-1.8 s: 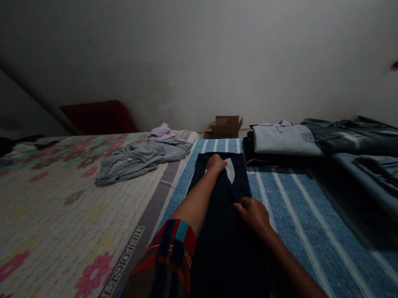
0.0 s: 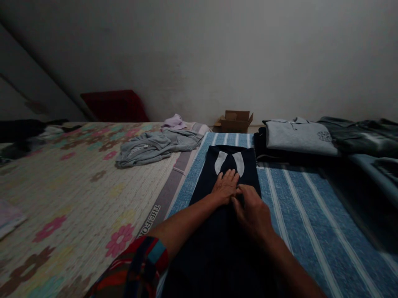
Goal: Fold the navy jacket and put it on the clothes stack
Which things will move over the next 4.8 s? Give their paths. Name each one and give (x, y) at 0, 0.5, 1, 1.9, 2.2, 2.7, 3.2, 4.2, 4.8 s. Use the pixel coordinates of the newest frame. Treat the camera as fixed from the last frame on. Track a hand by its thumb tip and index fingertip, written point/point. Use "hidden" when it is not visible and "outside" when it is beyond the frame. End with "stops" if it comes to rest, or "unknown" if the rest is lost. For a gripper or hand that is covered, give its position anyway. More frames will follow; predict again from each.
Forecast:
navy jacket: (221, 220) (222, 217) (223, 218) (222, 219) (222, 223) (224, 230) (222, 235) stops
left hand: (242, 188)/(239, 175) (242, 183)/(237, 170) (239, 179)/(238, 170) (241, 178)/(236, 166) (235, 182)/(232, 171) (226, 233)/(219, 203) (228, 235)/(220, 201) (220, 259)/(211, 213) (221, 260)/(210, 213)
right hand: (237, 198)/(236, 192) (229, 215)/(237, 197) (222, 207)/(234, 188) (221, 207)/(233, 189) (221, 207)/(233, 188) (221, 207)/(234, 189) (213, 201)/(224, 183) (210, 204)/(217, 185) (207, 215)/(212, 196)

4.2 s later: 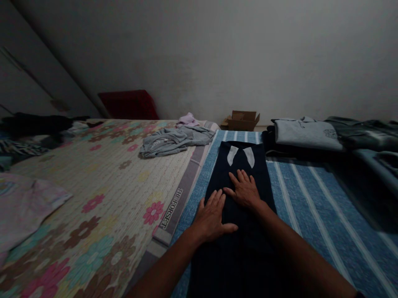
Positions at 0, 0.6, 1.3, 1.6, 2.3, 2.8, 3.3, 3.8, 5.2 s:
navy jacket: (238, 215) (236, 214) (236, 214) (237, 214) (238, 217) (237, 212) (237, 206) (237, 207) (238, 214)
left hand: (236, 229)/(226, 195) (236, 230)/(225, 195) (217, 189)/(220, 182) (220, 189)/(224, 182) (232, 201)/(232, 195) (231, 200)/(231, 192) (233, 208)/(230, 194) (232, 208)/(228, 194) (216, 214)/(217, 201)
right hand: (224, 188)/(230, 173) (223, 195)/(226, 182) (227, 192)/(228, 182) (247, 198)/(244, 195) (246, 218)/(240, 218) (246, 220)/(240, 220) (246, 218)/(238, 218) (247, 218)/(239, 218) (266, 234)/(258, 227)

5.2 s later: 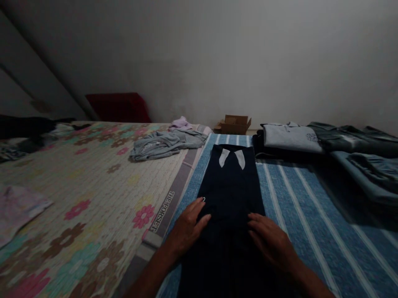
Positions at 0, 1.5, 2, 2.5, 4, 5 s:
navy jacket: (229, 215) (234, 209) (231, 206) (230, 209) (229, 213) (228, 214)
left hand: (208, 216)/(208, 203) (213, 212)/(215, 204) (220, 213)/(221, 204) (219, 216)/(221, 201) (220, 226)/(220, 198) unknown
right hand: (254, 233)/(247, 227) (220, 238)/(222, 235) (223, 226)/(222, 220) (222, 218)/(222, 215) (225, 226)/(227, 228) (222, 222)/(226, 203)

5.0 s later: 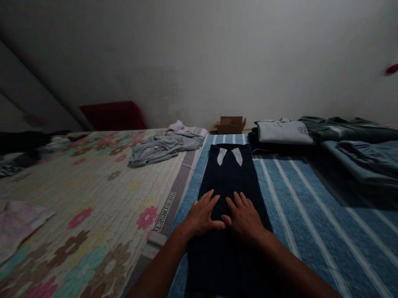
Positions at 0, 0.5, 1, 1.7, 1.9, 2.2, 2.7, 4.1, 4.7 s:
navy jacket: (229, 209) (231, 211) (232, 209) (234, 213) (234, 212) (233, 212) (233, 210) (222, 186) (234, 158)
right hand: (223, 216)/(227, 198) (223, 235)/(220, 220) (223, 268)/(216, 251) (219, 282)/(207, 260) (219, 278)/(207, 256) (220, 273)/(211, 252) (217, 267)/(210, 250) (232, 200)/(222, 206) (229, 135)/(234, 134)

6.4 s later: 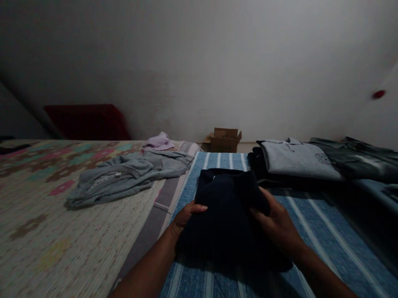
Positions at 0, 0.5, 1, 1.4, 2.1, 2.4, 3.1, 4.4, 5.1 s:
navy jacket: (230, 219) (225, 215) (228, 220) (232, 220) (233, 191) (228, 203) (227, 202) (228, 202) (231, 203)
left hand: (207, 210)/(215, 200) (205, 216)/(213, 201) (207, 216)/(213, 205) (207, 215)/(214, 203) (206, 191)/(211, 182) (207, 194)/(209, 186) (207, 195)/(208, 185) (202, 213)/(195, 197) (198, 208)/(198, 201)
right hand: (253, 209)/(250, 188) (247, 232)/(228, 215) (248, 217)/(245, 215) (252, 211)/(248, 209) (251, 182)/(252, 173) (247, 188)/(248, 181) (246, 187)/(250, 177) (256, 213)/(258, 198) (266, 209)/(262, 202)

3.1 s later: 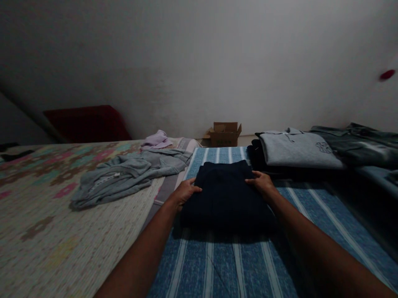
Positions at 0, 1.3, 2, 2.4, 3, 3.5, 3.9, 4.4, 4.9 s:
left hand: (205, 191)/(206, 181) (199, 209)/(193, 194) (197, 205)/(196, 197) (196, 208)/(193, 200) (202, 215)/(201, 198) (216, 238)/(222, 210) (215, 242)/(216, 213) (228, 198)/(223, 184) (227, 193)/(222, 181)
right hand: (245, 181)/(249, 171) (254, 206)/(257, 191) (264, 202)/(261, 196) (270, 215)/(273, 205) (264, 226)/(262, 213) (242, 233)/(235, 217) (233, 238)/(232, 216) (228, 198)/(235, 183) (231, 191)/(239, 179)

